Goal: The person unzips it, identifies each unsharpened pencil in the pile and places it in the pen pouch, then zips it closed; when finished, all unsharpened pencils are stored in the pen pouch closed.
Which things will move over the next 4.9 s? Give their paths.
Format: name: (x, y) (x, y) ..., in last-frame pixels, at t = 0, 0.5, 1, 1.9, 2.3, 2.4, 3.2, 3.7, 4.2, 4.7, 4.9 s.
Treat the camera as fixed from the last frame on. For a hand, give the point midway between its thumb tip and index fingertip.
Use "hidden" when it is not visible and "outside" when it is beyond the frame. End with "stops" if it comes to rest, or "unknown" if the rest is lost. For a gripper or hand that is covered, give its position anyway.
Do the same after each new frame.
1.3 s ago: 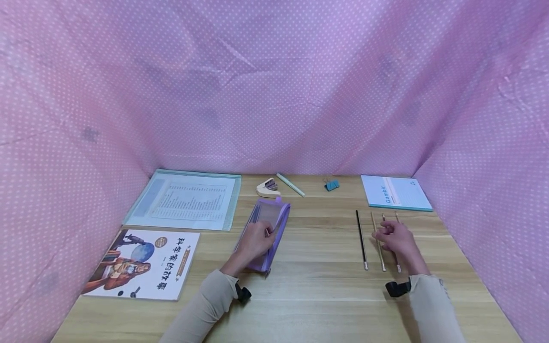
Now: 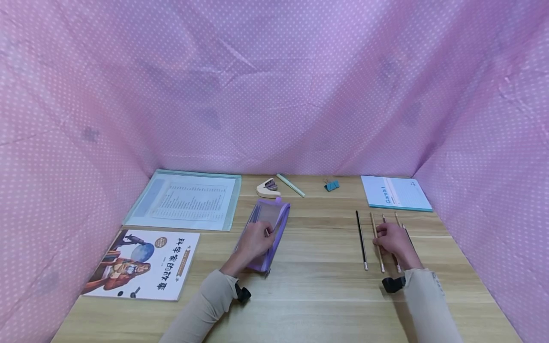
yellow unsharpened pencil: (377, 242) (377, 239) (376, 238) (370, 238) (363, 237) (361, 237) (341, 239) (325, 242) (310, 244) (300, 244) (296, 243)
right hand: (377, 239) (378, 236) (377, 235) (369, 232) (363, 232) (360, 231) (338, 231) (323, 234) (309, 236) (298, 235) (294, 235)

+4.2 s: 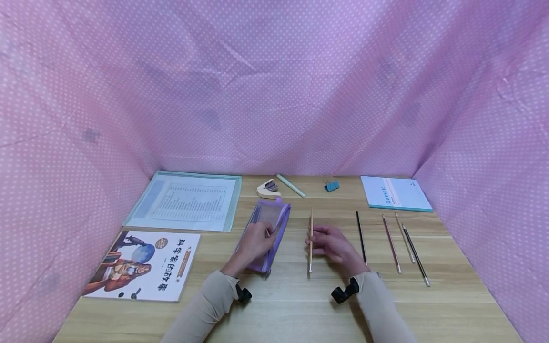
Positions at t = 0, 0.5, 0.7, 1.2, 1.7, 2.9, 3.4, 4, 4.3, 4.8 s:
yellow unsharpened pencil: (311, 244) (300, 244) (296, 244) (287, 244) (281, 242) (275, 240) hidden hidden hidden hidden
right hand: (309, 236) (298, 236) (294, 236) (285, 237) (280, 235) (276, 232) (283, 230) (302, 225) (311, 224) (328, 221)

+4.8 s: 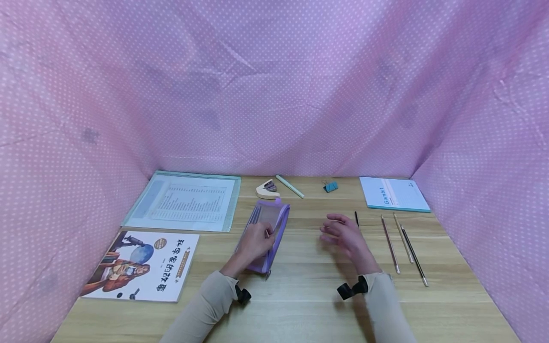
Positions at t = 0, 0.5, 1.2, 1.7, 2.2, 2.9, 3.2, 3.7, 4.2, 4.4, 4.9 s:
black striped unsharpened pencil: (357, 220) (357, 220) (357, 220) (357, 220) (357, 220) (359, 239) (361, 240) (363, 240) (360, 236) (359, 236) (356, 236)
right hand: (327, 221) (343, 219) (363, 223) (368, 229) (362, 233) (357, 236) (359, 236) (361, 236) (358, 233) stops

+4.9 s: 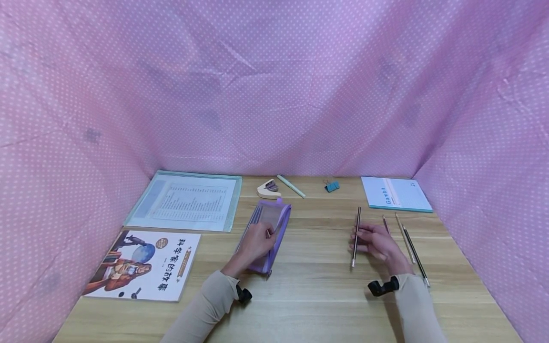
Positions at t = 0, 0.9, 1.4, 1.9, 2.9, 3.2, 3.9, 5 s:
black striped unsharpened pencil: (355, 239) (341, 239) (330, 241) (319, 242) (300, 243) (293, 244) (282, 243) (276, 238)
right hand: (356, 231) (340, 232) (329, 232) (317, 233) (298, 234) (292, 235) (281, 233) (276, 231)

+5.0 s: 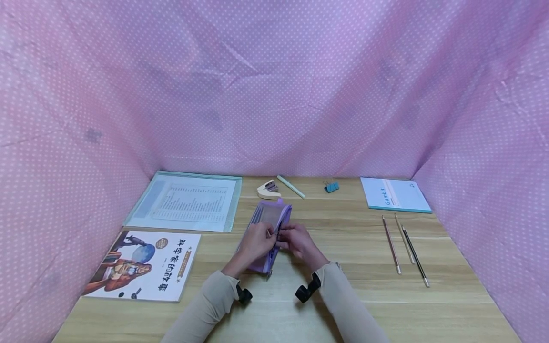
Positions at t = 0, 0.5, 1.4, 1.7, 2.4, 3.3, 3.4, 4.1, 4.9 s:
left hand: (272, 240) (272, 240) (272, 241) (272, 240) (272, 241) (273, 241) (273, 242) (274, 245) (259, 259)
right hand: (276, 232) (276, 232) (307, 214) (309, 208) (300, 207) (281, 206) (281, 206) (283, 210) (283, 211)

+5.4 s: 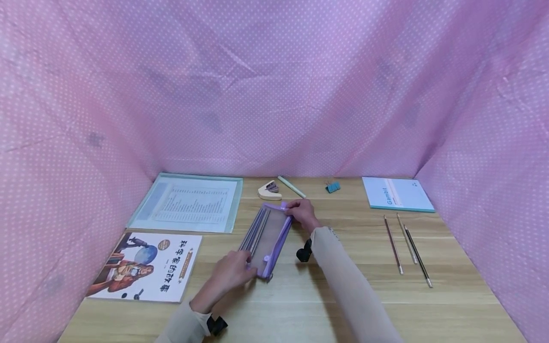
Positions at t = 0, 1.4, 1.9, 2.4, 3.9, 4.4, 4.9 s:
purple mesh pen pouch: (266, 240) (272, 239) (275, 235) (278, 231) (280, 227) stops
left hand: (250, 273) (241, 255) (242, 247) (244, 239) (245, 234) stops
right hand: (284, 211) (300, 222) (308, 227) (313, 232) (313, 232) (276, 244) (245, 261)

